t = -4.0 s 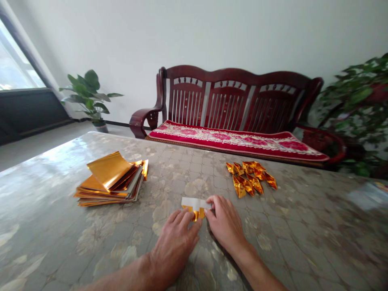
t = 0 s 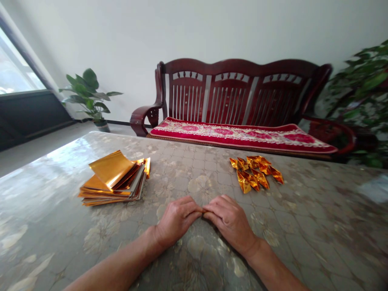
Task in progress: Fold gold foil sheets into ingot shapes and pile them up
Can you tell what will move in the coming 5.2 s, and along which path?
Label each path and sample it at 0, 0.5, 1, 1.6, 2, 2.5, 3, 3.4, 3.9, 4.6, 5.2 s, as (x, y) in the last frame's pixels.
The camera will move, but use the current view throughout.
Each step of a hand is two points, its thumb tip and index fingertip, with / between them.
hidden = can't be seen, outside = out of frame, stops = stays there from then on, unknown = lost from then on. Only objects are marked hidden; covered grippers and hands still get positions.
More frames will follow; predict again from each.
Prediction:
folded gold foil sheet: (203, 211) (204, 213) (205, 208) (205, 209) (208, 219) (211, 216) (206, 218) (205, 224) (208, 227) (208, 223) (203, 236)
left hand: (201, 211)/(204, 216) (197, 214)/(198, 218) (195, 208)/(195, 211) (197, 214)/(200, 219) (206, 239)/(208, 244) (208, 222)/(205, 224) (207, 211)/(200, 207) (201, 211)/(203, 210) (202, 210)/(203, 216) (203, 207)/(203, 217) (201, 218)/(198, 228)
right hand: (205, 213)/(203, 210) (212, 210)/(209, 212) (217, 205)/(211, 206) (219, 201)/(212, 202) (216, 206)/(206, 204) (210, 204)/(213, 193) (205, 207)/(205, 197) (203, 206)/(204, 209) (206, 206)/(205, 211) (207, 203)/(204, 210) (210, 216)/(209, 221)

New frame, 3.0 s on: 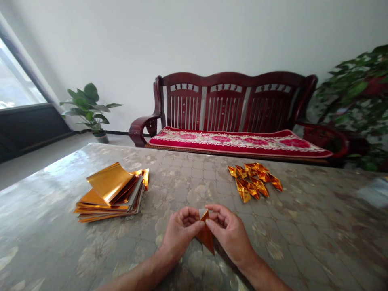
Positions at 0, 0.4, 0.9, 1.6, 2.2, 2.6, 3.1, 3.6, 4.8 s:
folded gold foil sheet: (206, 231) (206, 238) (209, 240) (209, 237) (205, 251) (203, 251) (202, 256) (203, 242) (201, 212)
left hand: (207, 223)/(200, 219) (201, 224)/(203, 222) (202, 223)/(204, 229) (203, 220)/(204, 230) (202, 231)/(199, 242) (201, 237)/(195, 245) (202, 237)/(197, 246) (201, 224)/(198, 233) (199, 212)/(198, 214)
right hand: (205, 219)/(205, 209) (203, 218)/(204, 221) (206, 218)/(205, 223) (206, 215)/(204, 223) (211, 229)/(210, 235) (211, 230)/(208, 240) (210, 230)/(210, 241) (207, 215)/(204, 224) (216, 207)/(215, 203)

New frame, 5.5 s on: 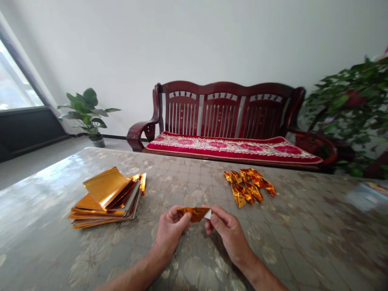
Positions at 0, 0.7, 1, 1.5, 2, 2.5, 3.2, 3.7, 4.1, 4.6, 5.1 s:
folded gold foil sheet: (196, 213) (201, 224) (200, 230) (200, 238) (199, 240) (202, 239) (202, 244) (201, 239) (207, 220) (208, 218) (203, 216)
left hand: (193, 213)/(191, 214) (199, 220)/(198, 230) (201, 219)/(201, 228) (199, 216)/(195, 224) (196, 211)/(194, 226) (198, 215)/(197, 225) (200, 219)/(196, 225) (198, 215)/(197, 218) (203, 233)/(197, 214) (205, 230)/(198, 217) (194, 219)/(192, 216)
right hand: (209, 214)/(201, 210) (204, 217)/(209, 228) (203, 216)/(204, 220) (202, 217)/(199, 218) (202, 223)/(192, 218) (203, 218)/(199, 224) (202, 219)/(203, 228) (200, 221)/(206, 229) (212, 206)/(213, 215) (215, 206)/(215, 215) (211, 211)/(214, 202)

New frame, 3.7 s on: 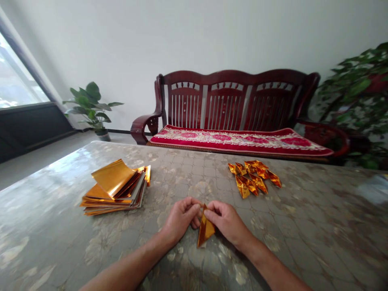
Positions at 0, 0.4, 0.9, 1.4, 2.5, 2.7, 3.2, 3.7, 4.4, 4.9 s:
folded gold foil sheet: (205, 227) (210, 209) (212, 208) (206, 206) (203, 215) (203, 215) (204, 213) (204, 214) stops
left hand: (202, 205)/(201, 208) (207, 222)/(201, 204) (208, 219)/(202, 207) (197, 209)/(195, 206) (195, 215)/(203, 217) (196, 216)/(205, 219) (198, 215)/(206, 216) (197, 215)/(208, 211) (197, 214)/(204, 213) (197, 216)/(199, 219)
right hand: (204, 211)/(209, 218) (216, 197)/(217, 206) (219, 196)/(219, 205) (214, 202)/(217, 193) (215, 217)/(203, 220) (213, 217)/(203, 219) (211, 217)/(203, 218) (209, 217)/(203, 218) (210, 220)/(202, 218) (209, 223)/(203, 222)

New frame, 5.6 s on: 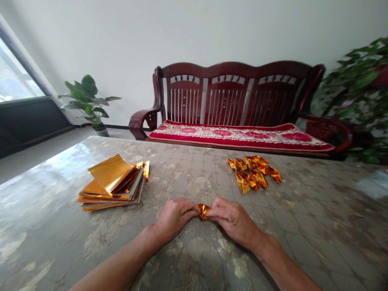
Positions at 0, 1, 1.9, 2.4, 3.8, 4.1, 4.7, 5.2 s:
left hand: (198, 211)/(201, 216) (199, 213)/(200, 219) (203, 220)/(202, 225) (201, 214)/(202, 220) (198, 209)/(203, 212) (198, 213)/(203, 216) (200, 214)/(204, 217) (198, 213)/(200, 218)
right hand: (209, 215)/(203, 218) (206, 217)/(204, 222) (206, 218)/(206, 225) (207, 215)/(203, 218) (209, 212)/(200, 208) (211, 216)/(204, 214) (210, 217)/(204, 221) (211, 216)/(208, 221)

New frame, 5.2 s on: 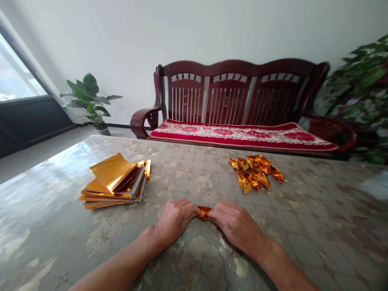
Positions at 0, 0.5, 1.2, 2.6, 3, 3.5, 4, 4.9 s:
folded gold foil sheet: (204, 213) (205, 208) (205, 209) (204, 212) (205, 210) (205, 211) (205, 207) (206, 205)
left hand: (199, 212)/(201, 217) (195, 208)/(201, 210) (197, 208)/(202, 213) (205, 216)/(204, 220) (204, 212)/(207, 216) (205, 214)/(208, 219) (199, 207)/(203, 210) (197, 205)/(200, 208)
right hand: (212, 215)/(209, 220) (214, 211)/(211, 214) (212, 211)/(211, 216) (208, 216)/(206, 219) (210, 214)/(205, 213) (210, 214)/(204, 214) (214, 211)/(206, 209) (216, 207)/(209, 200)

